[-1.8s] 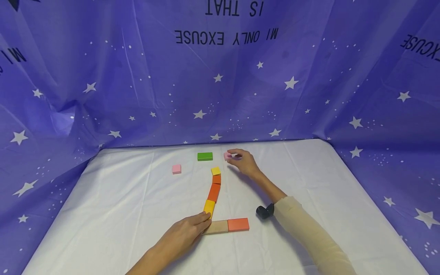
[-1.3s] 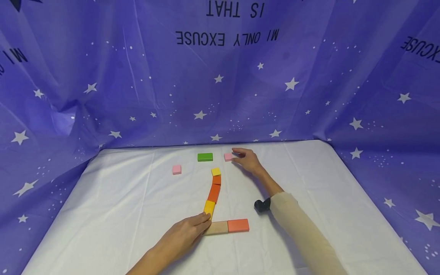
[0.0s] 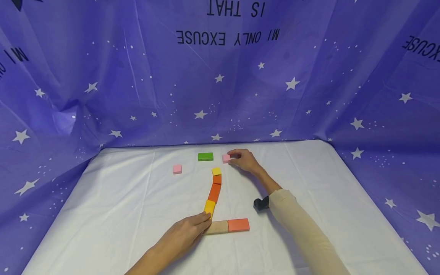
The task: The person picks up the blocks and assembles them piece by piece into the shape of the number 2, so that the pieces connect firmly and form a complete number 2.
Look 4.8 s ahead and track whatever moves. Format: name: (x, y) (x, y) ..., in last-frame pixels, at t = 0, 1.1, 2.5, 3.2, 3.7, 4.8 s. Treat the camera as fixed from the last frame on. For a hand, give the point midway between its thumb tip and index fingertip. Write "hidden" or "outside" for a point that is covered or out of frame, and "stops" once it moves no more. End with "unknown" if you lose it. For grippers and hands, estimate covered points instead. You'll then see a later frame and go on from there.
small pink square block: (226, 158) (215, 163) (212, 165) stops
left hand: (207, 227) (207, 226) (207, 226) (207, 226) (207, 227) (206, 185)
right hand: (227, 158) (216, 163) (213, 163) (217, 158) (212, 170) (212, 175)

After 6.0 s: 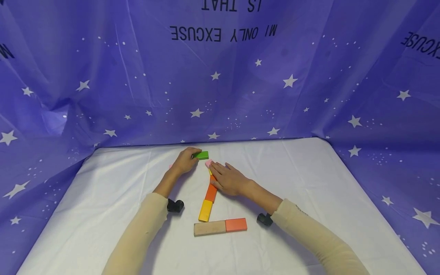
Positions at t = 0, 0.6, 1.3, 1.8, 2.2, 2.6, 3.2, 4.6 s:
small pink square block: hidden hidden hidden hidden hidden hidden (173, 168) (184, 162)
left hand: (198, 154) (194, 160) (194, 160) (194, 160) (194, 160) (186, 156) (173, 167) (183, 163)

